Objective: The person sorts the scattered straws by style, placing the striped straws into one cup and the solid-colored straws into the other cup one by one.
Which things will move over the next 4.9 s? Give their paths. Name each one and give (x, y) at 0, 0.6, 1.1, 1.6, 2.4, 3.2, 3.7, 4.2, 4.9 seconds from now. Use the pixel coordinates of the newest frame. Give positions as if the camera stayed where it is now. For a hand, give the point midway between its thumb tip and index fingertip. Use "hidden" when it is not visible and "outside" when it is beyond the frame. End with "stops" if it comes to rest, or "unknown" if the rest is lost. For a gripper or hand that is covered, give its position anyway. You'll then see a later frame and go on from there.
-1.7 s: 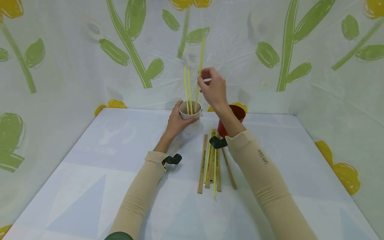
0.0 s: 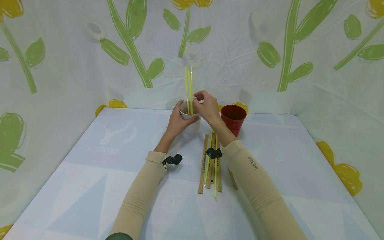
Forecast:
right hand: (193, 96) (195, 97) (195, 101) (199, 109) (205, 119) (206, 131) (206, 135) (206, 141) (203, 144)

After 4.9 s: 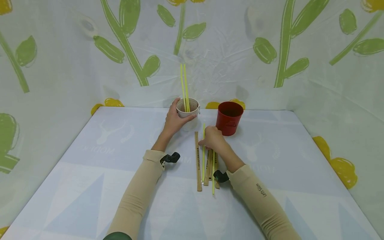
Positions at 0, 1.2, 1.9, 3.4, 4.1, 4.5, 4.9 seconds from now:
yellow plastic straw: (203, 154) (202, 155) (202, 153) (202, 146) (205, 141) (207, 132) (207, 122)
right hand: (201, 142) (199, 144) (199, 144) (197, 133) (201, 127) (204, 119) (205, 111)

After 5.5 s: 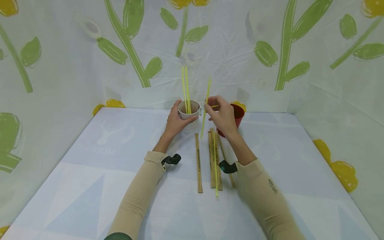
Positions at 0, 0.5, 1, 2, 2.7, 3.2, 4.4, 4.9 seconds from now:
yellow plastic straw: (206, 108) (206, 81) (205, 72) (200, 78) (194, 90) stops
right hand: (204, 102) (205, 78) (204, 68) (198, 78) (192, 92) (190, 97) (193, 102) (198, 107)

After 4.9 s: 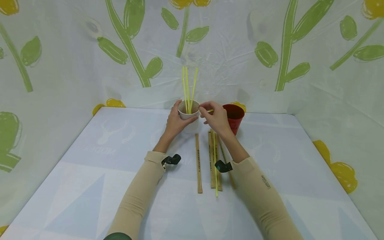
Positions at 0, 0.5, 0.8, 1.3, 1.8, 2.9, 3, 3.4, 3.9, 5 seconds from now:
right hand: (199, 107) (201, 113) (203, 116) (204, 123) (207, 134) (210, 143) (209, 142) (210, 143) (210, 144) (209, 146)

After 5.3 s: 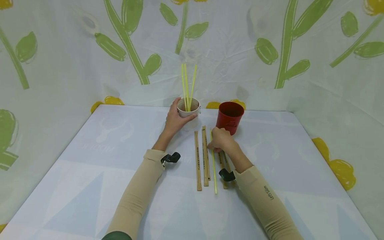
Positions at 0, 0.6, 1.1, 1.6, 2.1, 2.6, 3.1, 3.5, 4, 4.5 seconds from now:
yellow plastic straw: (214, 163) (214, 163) (214, 162) (214, 161) (214, 157) (214, 150) (212, 137) (211, 121) (210, 91) (208, 76)
right hand: (209, 145) (207, 145) (207, 143) (207, 141) (207, 138) (205, 131) (206, 120) (209, 109) (209, 81) (209, 68)

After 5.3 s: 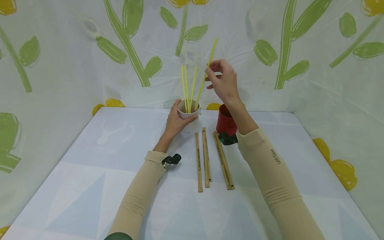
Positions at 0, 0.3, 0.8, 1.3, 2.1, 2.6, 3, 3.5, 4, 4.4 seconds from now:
yellow plastic straw: (206, 75) (202, 84) (197, 92) stops
right hand: (206, 67) (201, 77) (197, 90) (197, 94) (199, 99) (203, 104) (208, 108) (214, 107) (220, 106) (224, 108)

